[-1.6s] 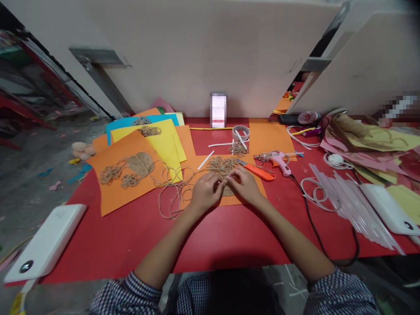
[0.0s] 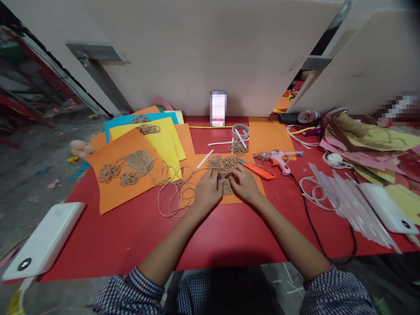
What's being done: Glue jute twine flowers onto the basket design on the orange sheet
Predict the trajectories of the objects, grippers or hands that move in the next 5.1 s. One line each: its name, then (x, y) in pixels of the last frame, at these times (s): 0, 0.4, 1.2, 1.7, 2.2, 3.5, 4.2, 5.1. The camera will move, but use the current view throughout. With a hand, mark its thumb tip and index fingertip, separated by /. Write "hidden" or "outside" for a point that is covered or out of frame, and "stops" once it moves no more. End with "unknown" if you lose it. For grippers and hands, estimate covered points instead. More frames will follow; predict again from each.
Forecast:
left hand: (222, 180)/(222, 178) (222, 180)/(221, 178) (222, 181)/(221, 178) (212, 183)/(220, 179) (206, 178)/(212, 174) (202, 170)/(204, 164) (165, 172)/(163, 174) (212, 194)/(212, 197)
right hand: (231, 177)/(225, 177) (231, 176)/(224, 176) (231, 178)/(223, 180) (232, 179)/(224, 181) (232, 180)/(224, 182) (241, 174)/(235, 175) (240, 176)/(233, 176) (224, 191)/(220, 192)

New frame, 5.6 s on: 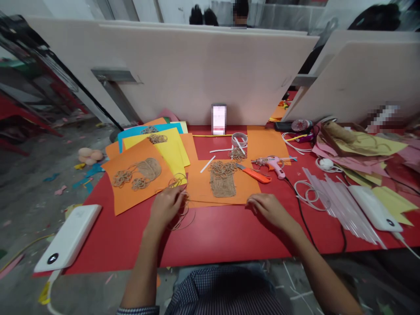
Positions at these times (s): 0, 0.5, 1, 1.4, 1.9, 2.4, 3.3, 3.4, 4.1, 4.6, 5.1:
long jute twine strand: (184, 204) (185, 200) (196, 193) (197, 196) (188, 201) (184, 204) (169, 204) (168, 203) (173, 199) (170, 203) (170, 200)
left hand: (183, 192)/(185, 193) (183, 189)/(184, 193) (204, 195)/(204, 203) (195, 192)/(195, 198) (185, 197)/(187, 198) (172, 190)/(174, 196) (222, 185)/(221, 188) (218, 186)/(215, 192) (203, 204)/(198, 214) (224, 168)/(228, 166) (221, 171)/(219, 181)
right hand: (251, 200)/(248, 209) (261, 192)/(255, 196) (230, 193)/(225, 193) (234, 207)/(232, 215) (285, 181)/(285, 195) (302, 177)/(312, 179) (228, 184)/(229, 191) (230, 189)/(232, 195) (229, 177)/(226, 175) (223, 168)/(222, 165) (258, 161)/(255, 160)

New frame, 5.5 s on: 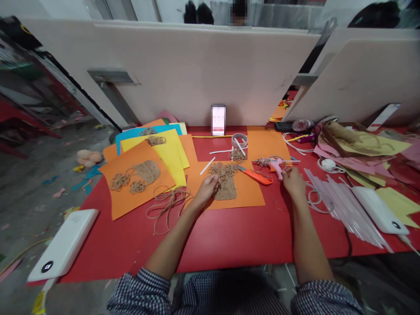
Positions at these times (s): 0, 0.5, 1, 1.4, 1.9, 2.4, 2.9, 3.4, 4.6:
orange utility knife: (256, 177) (256, 177) (249, 176) (248, 171) (233, 174) (233, 177) stops
pink hot glue gun: (276, 165) (261, 163) stops
left hand: (221, 174)/(219, 184) (222, 173)/(219, 183) (218, 175)/(219, 178) (217, 176)/(219, 173) (216, 172)/(215, 180) (218, 177)/(218, 185) (215, 175)/(216, 182) (220, 180)/(220, 183) (219, 180)/(221, 184)
right hand: (283, 172)/(285, 172) (268, 169)/(268, 168) (250, 177)/(255, 178) (255, 170)/(256, 176) (233, 175)/(239, 175) (232, 178)/(240, 178) (230, 179)/(238, 178) stops

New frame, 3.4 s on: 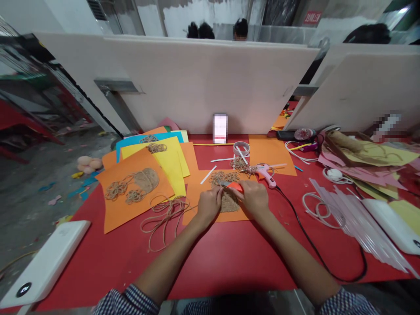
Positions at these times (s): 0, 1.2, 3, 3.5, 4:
orange utility knife: (234, 186) (234, 186) (241, 178) (247, 173) hidden
left hand: (222, 189)/(222, 193) (221, 189)/(222, 194) (227, 189)/(229, 198) (226, 191)/(224, 201) (209, 189)/(209, 195)
right hand: (231, 187)/(240, 186) (230, 187)/(238, 186) (231, 186)/(229, 182) (238, 181)/(239, 184) unknown

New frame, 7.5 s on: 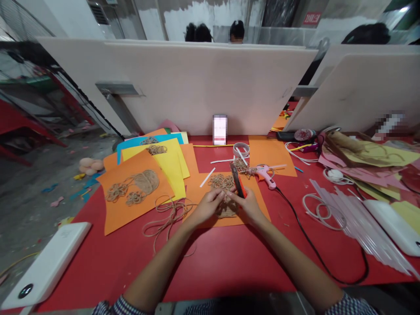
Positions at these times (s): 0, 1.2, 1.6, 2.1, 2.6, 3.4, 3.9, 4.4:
orange utility knife: (238, 181) (243, 188) (236, 190) (235, 190) (234, 189) (235, 190) (234, 190) (241, 180)
left hand: (227, 192)/(226, 201) (214, 187)/(215, 196) (213, 187)/(214, 196) (213, 187)/(214, 196) (217, 189)/(218, 198) (215, 187)/(216, 197) (221, 192)/(221, 201) (223, 191)/(223, 201)
right hand: (227, 192)/(229, 191) (238, 186)/(237, 188) (234, 191)/(236, 191) (232, 191)/(236, 194) (232, 190)/(237, 191) (233, 190)/(236, 192) (232, 189)/(238, 188) (232, 189)/(233, 187)

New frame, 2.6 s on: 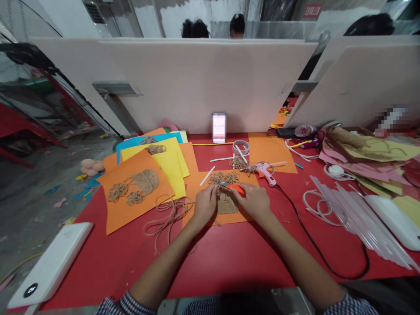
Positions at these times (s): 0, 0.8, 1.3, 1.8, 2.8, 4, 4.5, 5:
orange utility knife: (234, 187) (235, 188) (234, 188) (241, 178) hidden (235, 192) (252, 173) (237, 182)
long jute twine strand: (167, 218) (167, 218) (168, 218) (167, 219) (169, 220) (182, 224) (174, 225) (188, 219)
left hand: (217, 187)/(218, 196) (215, 185)/(216, 195) (221, 190)/(222, 200) (223, 189)/(223, 199) (223, 199)/(221, 210) (217, 197)/(217, 204) (199, 185)/(199, 192) (212, 180)/(223, 183)

